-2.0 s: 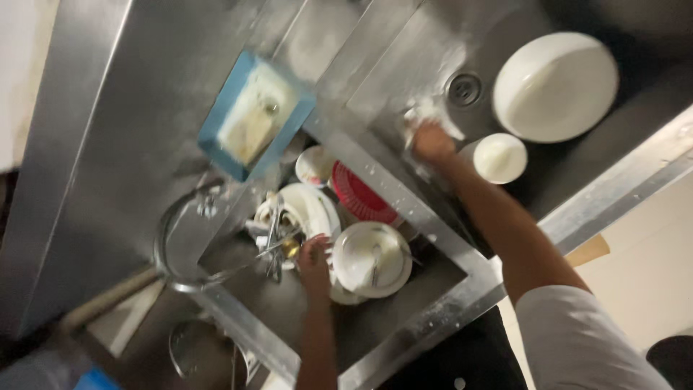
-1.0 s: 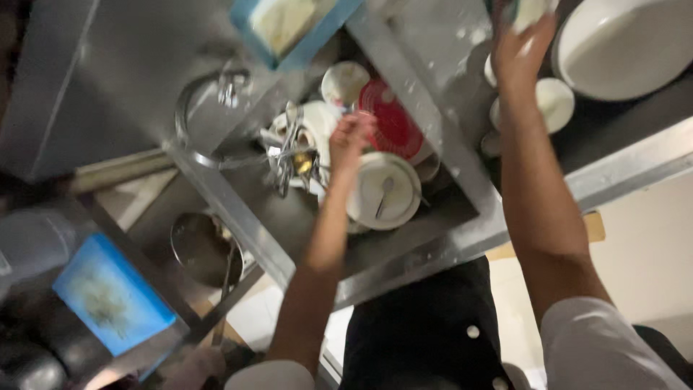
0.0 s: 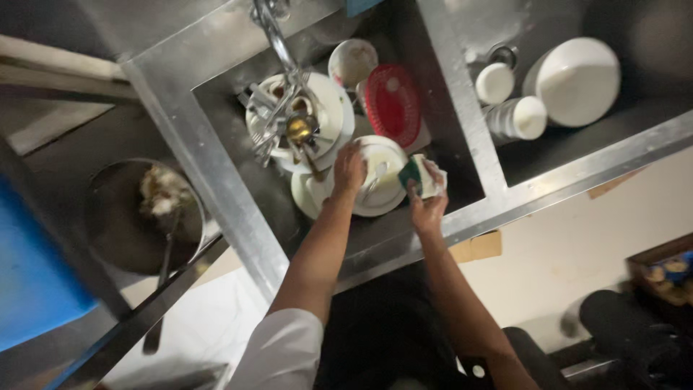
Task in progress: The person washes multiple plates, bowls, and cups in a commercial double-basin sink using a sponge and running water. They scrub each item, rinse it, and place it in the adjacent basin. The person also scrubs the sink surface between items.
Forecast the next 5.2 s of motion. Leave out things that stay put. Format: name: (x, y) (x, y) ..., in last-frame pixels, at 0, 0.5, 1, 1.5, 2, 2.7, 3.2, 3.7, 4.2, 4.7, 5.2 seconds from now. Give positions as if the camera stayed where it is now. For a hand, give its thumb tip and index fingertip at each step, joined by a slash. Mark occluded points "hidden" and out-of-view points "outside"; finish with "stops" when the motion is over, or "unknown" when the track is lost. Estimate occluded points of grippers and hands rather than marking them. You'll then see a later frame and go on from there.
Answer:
soapy green-backed sponge: (420, 177) (406, 155) (314, 138) (320, 121) (338, 133) (350, 105) (374, 151) (378, 162) (373, 162) (376, 166) (379, 192)
small white plate: (375, 174) (368, 124) (312, 122) (310, 139) (307, 146) (310, 139) (309, 150) (325, 148) (316, 149) (322, 140) (312, 163)
left hand: (363, 153)/(357, 140) (353, 122)/(346, 107) (276, 116)/(296, 108) (266, 132)/(280, 114) (266, 126)/(281, 109) (267, 128)/(277, 115) (293, 124)/(272, 114) (348, 168)/(349, 150) (343, 173)/(334, 159) (336, 162)/(335, 158) (315, 180)/(310, 169)
right hand: (412, 180)/(425, 162) (397, 159)/(401, 137) (299, 152)/(296, 118) (316, 147)/(315, 130) (321, 145)/(317, 133) (328, 137)/(330, 115) (368, 132)/(352, 120) (371, 136)/(363, 127) (358, 144)/(358, 145) (365, 145)/(366, 137) (373, 158)/(353, 143)

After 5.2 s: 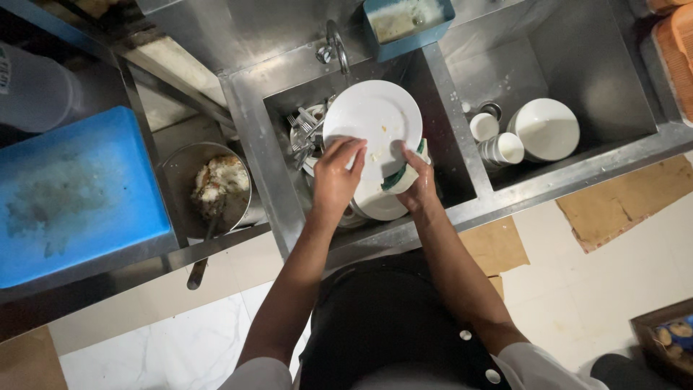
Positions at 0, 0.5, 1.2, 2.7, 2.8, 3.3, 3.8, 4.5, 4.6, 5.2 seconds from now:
soapy green-backed sponge: (406, 173) (400, 170) (395, 170) (399, 171) (401, 171) (397, 170) (389, 168) (386, 7) stops
small white plate: (372, 128) (368, 126) (364, 124) (375, 125) (378, 124) (371, 121) (358, 123) (319, 201) (316, 205) (334, 103)
left hand: (366, 150)/(365, 140) (373, 162)/(371, 159) (372, 156)/(343, 117) (363, 155)/(340, 119) (365, 155)/(336, 118) (377, 152)/(324, 112) (355, 153)/(317, 125) (323, 216)/(284, 206) (319, 219)/(281, 210) (330, 119)/(318, 114)
right hand: (405, 145)/(389, 137) (402, 145)/(391, 135) (398, 144)/(384, 139) (401, 146)/(385, 141) (402, 146)/(386, 139) (394, 146)/(384, 141) (390, 143)/(385, 143) (351, 105)/(352, 108) (330, 114)/(335, 123) (352, 97)/(349, 94)

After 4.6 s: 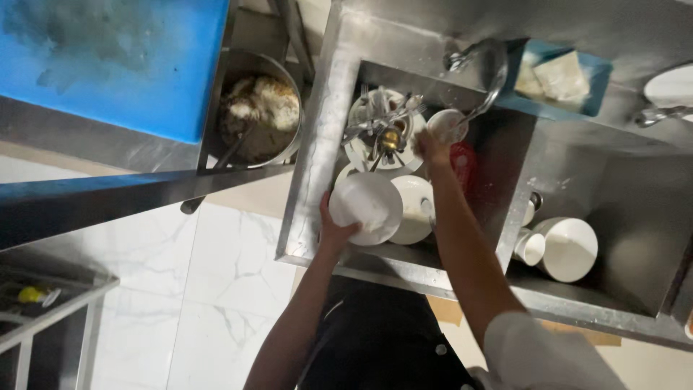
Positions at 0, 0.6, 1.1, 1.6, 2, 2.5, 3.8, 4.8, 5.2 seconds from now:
small white plate: (366, 208) (449, 127) (535, 145) (570, 150) (575, 149) (555, 147) (370, 197) (462, 150) (477, 152)
gold ladle: (390, 142) (390, 142) (390, 142) (390, 142) (390, 142) (390, 142) (390, 142) (507, 129) (484, 146)
left hand: (362, 224)/(328, 192) (436, 140)/(424, 126) (503, 163)/(495, 147) (522, 169)/(520, 160) (528, 175)/(521, 159) (510, 163)/(505, 149) (357, 194)/(348, 191) (442, 136)/(443, 136) (459, 135)/(460, 137)
right hand: (423, 126)/(422, 136) (473, 134)/(469, 127) (545, 172)/(544, 158) (582, 188)/(573, 164) (583, 189)/(580, 166) (560, 187)/(560, 166) (431, 121)/(432, 122) (521, 132)/(514, 134) (494, 146)/(499, 143)

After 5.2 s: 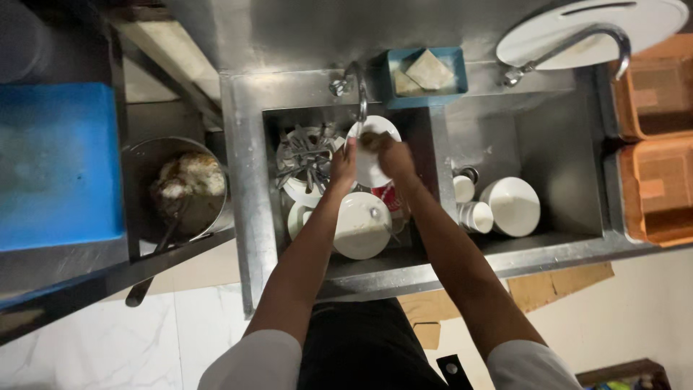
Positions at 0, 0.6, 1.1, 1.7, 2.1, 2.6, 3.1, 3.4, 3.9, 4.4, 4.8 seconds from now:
small white plate: (372, 151) (376, 133) (390, 127) (377, 125) (369, 118) (371, 126) (370, 132) (371, 132) (378, 126) (377, 136) (377, 147)
gold ladle: (374, 143) (369, 142) (389, 131) (404, 139) (376, 139) (372, 141) (382, 130) (377, 137) (376, 130) (385, 126) (434, 141)
left hand: (352, 140)/(357, 143) (350, 125)/(359, 128) (363, 129)/(370, 131) (355, 131)/(359, 131) (353, 131)/(353, 129) (353, 134)/(356, 129) (344, 126)/(346, 130) (341, 128)/(351, 141) (348, 125)/(358, 133) (349, 123)/(353, 122) (362, 149)/(356, 126)
right hand: (382, 141)/(386, 138) (382, 133)/(380, 136) (388, 140)/(390, 135) (400, 148)/(404, 138) (385, 141)/(387, 139) (386, 138)/(383, 135) (372, 140)/(373, 136) (376, 140)/(375, 136) (375, 139)/(377, 134) (391, 132)/(388, 126) (427, 143)/(431, 135)

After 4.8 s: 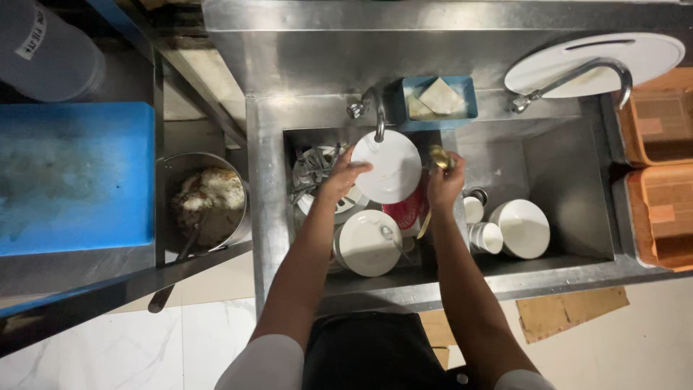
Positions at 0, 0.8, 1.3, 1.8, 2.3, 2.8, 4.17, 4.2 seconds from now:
small white plate: (386, 167) (381, 172) (369, 156) (371, 165) (370, 162) (370, 165) (377, 166) (378, 168)
gold ladle: (440, 160) (383, 199) (370, 183) (386, 179) (379, 173) (372, 172) (397, 159) (390, 162)
left hand: (372, 168)/(366, 148) (355, 165)/(356, 168) (344, 149)/(345, 152) (350, 155)/(352, 161) stops
right hand: (433, 162)/(436, 155) (370, 206)/(390, 184) (364, 180)/(378, 168) (371, 177)/(382, 165) (366, 178)/(376, 162) (367, 175)/(375, 161) (370, 166)/(382, 157) (370, 166)/(381, 157)

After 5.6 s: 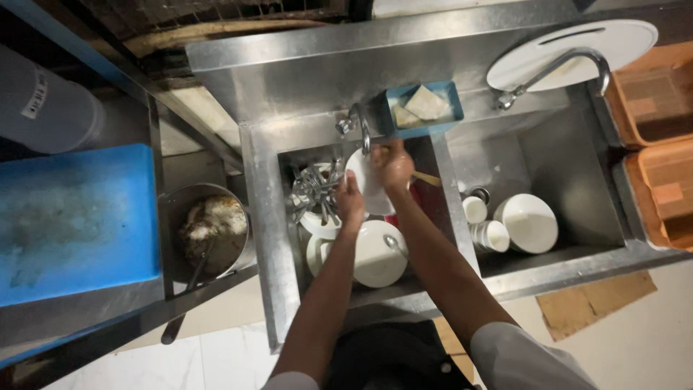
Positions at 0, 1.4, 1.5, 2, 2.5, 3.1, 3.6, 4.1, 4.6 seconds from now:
small white plate: (374, 180) (372, 178) (376, 174) (373, 187) (360, 181) (375, 167) (385, 169) (390, 180) (371, 161)
gold ladle: (384, 158) (399, 180) (421, 165) (416, 189) (394, 186) (396, 198) (408, 204) (419, 212) (409, 195)
left hand: (348, 173)/(348, 173) (352, 165)/(353, 166) (350, 165)/(350, 173) (352, 170)/(354, 170) (345, 186)/(331, 173) (359, 170)/(356, 160) (357, 165)/(366, 162) (361, 173)/(366, 169) (354, 167)/(351, 159)
right hand: (361, 161)/(370, 157) (364, 155)/(377, 149) (374, 152)/(389, 148) (366, 155)/(372, 156) (390, 175)/(399, 175) (395, 182)/(404, 185) (378, 163)/(386, 165) (371, 178)/(382, 177) (373, 175)/(381, 172)

